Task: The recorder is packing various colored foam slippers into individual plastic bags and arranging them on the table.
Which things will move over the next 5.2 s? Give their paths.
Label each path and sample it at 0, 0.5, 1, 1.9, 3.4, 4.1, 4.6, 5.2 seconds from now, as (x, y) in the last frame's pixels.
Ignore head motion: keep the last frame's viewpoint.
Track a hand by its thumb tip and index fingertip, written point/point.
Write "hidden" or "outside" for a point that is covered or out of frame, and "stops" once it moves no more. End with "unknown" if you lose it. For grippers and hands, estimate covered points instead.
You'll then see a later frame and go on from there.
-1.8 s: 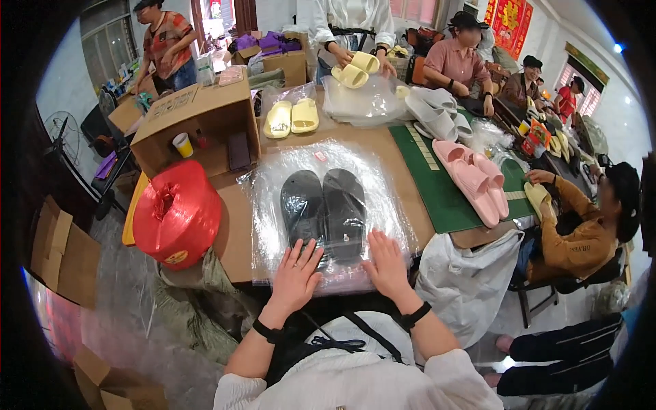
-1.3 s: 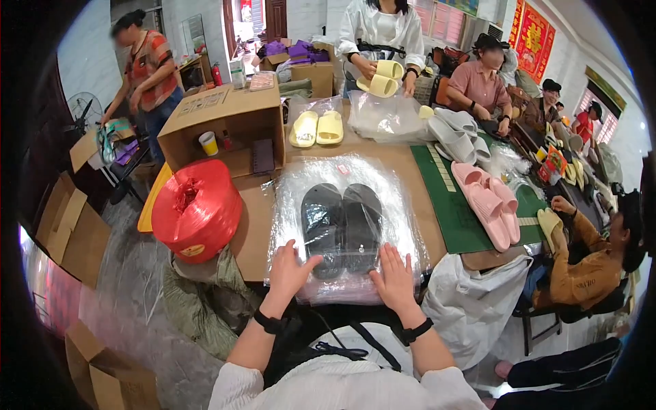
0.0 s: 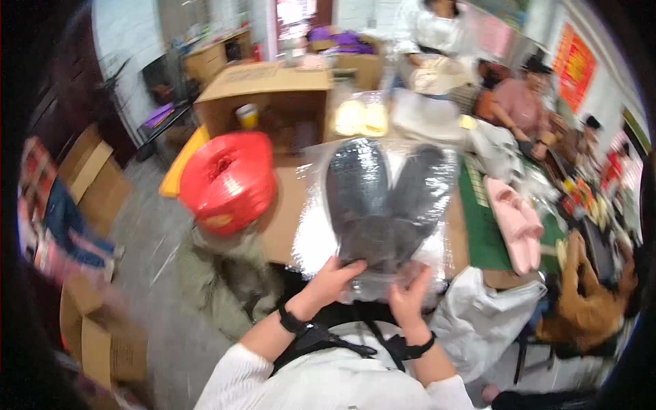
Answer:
black slippers in clear plastic bag: (384, 207) (197, 297) (262, 291) hidden hidden hidden hidden hidden
pair of pink slippers: (518, 230) (518, 230) (518, 230) (518, 230) (399, 239) (472, 280) (458, 283) (465, 289)
left hand: (363, 265)/(366, 247) (175, 328)/(174, 311) (245, 268)/(245, 272) (247, 269)/(239, 263) (357, 294)/(367, 272) (376, 285)/(385, 265) (348, 273)/(351, 262) (369, 273)/(370, 266)
right hand: (389, 280)/(415, 261) (403, 267)/(407, 256) (398, 274)/(400, 268) (430, 273)/(435, 265) (408, 248)/(414, 244) (470, 285)/(474, 272) (460, 294)/(462, 283) (465, 299)/(471, 285)

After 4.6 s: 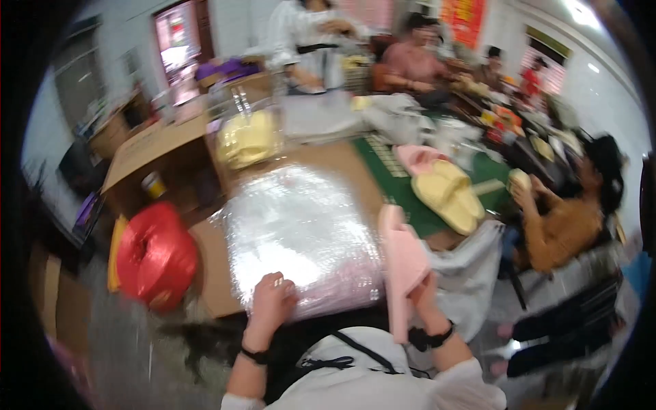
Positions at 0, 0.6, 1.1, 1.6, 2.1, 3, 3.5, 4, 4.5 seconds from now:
pair of pink slippers: (403, 264) (410, 268) (415, 274) (377, 293) (365, 295) (320, 271) (312, 261) (300, 229) (296, 234)
left hand: (294, 297)/(291, 286) (312, 289)/(310, 282) (318, 301)/(317, 288) (314, 276)/(313, 272) (316, 277)/(320, 270) (315, 282)/(326, 267) (318, 287)/(332, 273) (326, 306)/(344, 296) (255, 284)/(240, 274)
right hand: (411, 272)/(410, 261) (417, 276)/(417, 260) (420, 283)/(420, 264) (399, 298)/(397, 278) (380, 307)/(382, 298) (332, 278)/(328, 272) (324, 276)/(325, 269) (295, 224)/(305, 224) (359, 342)/(353, 337)

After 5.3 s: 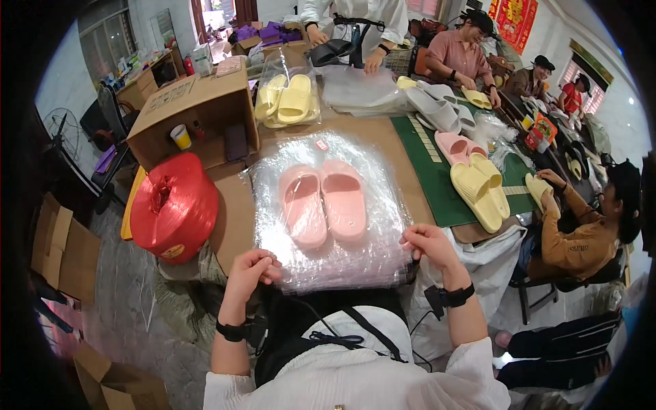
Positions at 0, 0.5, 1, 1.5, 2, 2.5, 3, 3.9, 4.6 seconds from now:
pair of pink slippers: (323, 203) (323, 203) (323, 203) (323, 203) (323, 203) (328, 198) (340, 191) (207, 332) hidden
clear plastic bag: (330, 213) (329, 213) (330, 211) (331, 211) (328, 210) (332, 206) (341, 199) (215, 342) hidden
left hand: (270, 261)/(278, 263) (278, 270)/(283, 265) (319, 263)/(316, 233) (298, 251)/(284, 225) (301, 239)/(286, 232) (303, 216)/(298, 215) (321, 234)/(326, 215) (212, 360)/(204, 346) (215, 264)/(207, 254)
right hand: (405, 237)/(401, 240) (399, 249)/(400, 244) (324, 274)/(324, 240) (366, 262)/(376, 230) unknown

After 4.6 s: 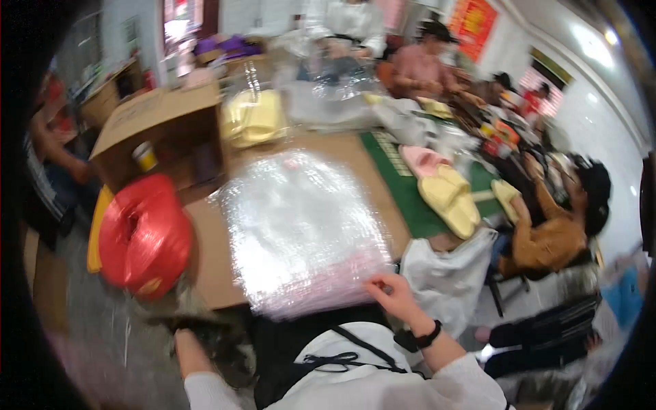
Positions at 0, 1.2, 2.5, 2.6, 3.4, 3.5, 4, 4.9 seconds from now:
pair of yellow slippers: (449, 199) (437, 197) (440, 259) (438, 260) (370, 311) (371, 314) (367, 289) (323, 228)
clear plastic bag: (302, 231) (302, 231) (307, 231) (307, 232) (303, 224) (305, 224) (310, 227) (316, 229)
left hand: (186, 294)/(177, 285) (312, 290)/(308, 268) (302, 276)/(303, 271) (301, 275)/(302, 271) (310, 265)/(315, 257) (313, 268)/(318, 260) (349, 295)/(363, 274) (298, 295)/(287, 270)
right hand: (368, 288)/(367, 282) (449, 197)/(448, 198) (437, 261)/(436, 249) (436, 263)/(435, 250) (371, 318)/(372, 306) (371, 318)/(374, 308) (359, 287)/(366, 281) (337, 286)/(338, 265)

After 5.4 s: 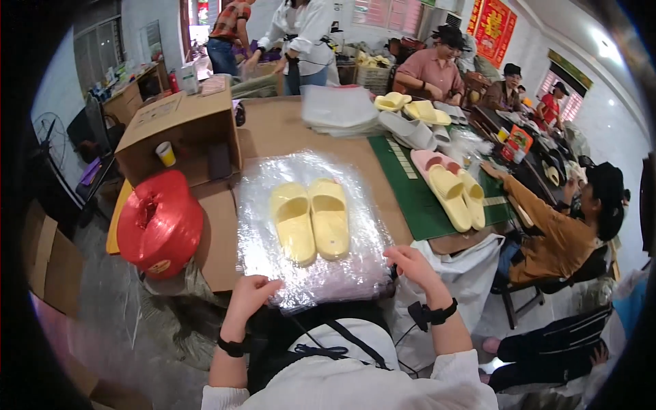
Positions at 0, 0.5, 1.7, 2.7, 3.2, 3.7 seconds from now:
pair of yellow slippers: (310, 219) (310, 219) (310, 219) (306, 216) (304, 219) (324, 198)
clear plastic bag: (313, 230) (309, 230) (311, 227) (310, 226) (308, 227) (322, 213)
left hand: (276, 282)/(274, 290) (256, 282)/(260, 280) (300, 274)/(295, 245) (285, 254)/(264, 246) (299, 247)/(294, 242) (300, 253)/(298, 231)
right hand: (387, 251)/(386, 261) (378, 253)/(376, 258) (307, 267)/(303, 241) (331, 241)/(345, 234) (338, 241)/(348, 233) (336, 244)/(343, 230)

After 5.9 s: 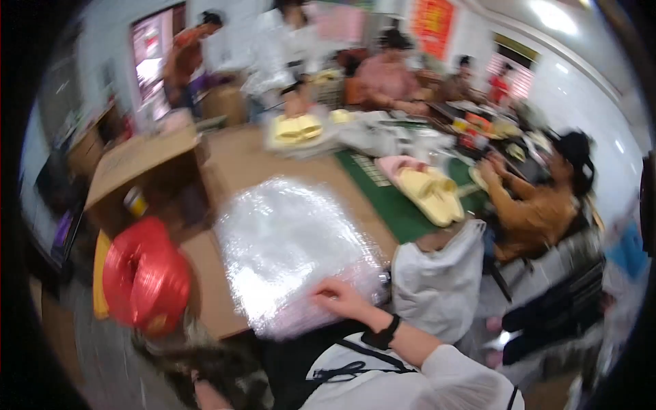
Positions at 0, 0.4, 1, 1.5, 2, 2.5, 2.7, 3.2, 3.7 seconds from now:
pair of yellow slippers: (432, 194) (432, 194) (426, 193) (423, 198) (407, 215) (399, 212) (375, 201) (293, 265) (313, 255)
left hand: (227, 407)/(213, 402) (202, 370)/(191, 373) (295, 312)/(287, 287) (298, 310)/(289, 289) (297, 310)/(289, 289) (299, 309)/(291, 289) (304, 312)/(292, 290) (301, 311)/(296, 292) (305, 312)/(293, 288)
right hand: (316, 299)/(312, 294) (342, 290)/(340, 284) (433, 216)/(449, 207) (431, 224)/(438, 216) (414, 222)/(424, 215) (395, 207)/(403, 208) (378, 197)/(385, 200) (291, 262)/(301, 263) (308, 260)/(319, 254)

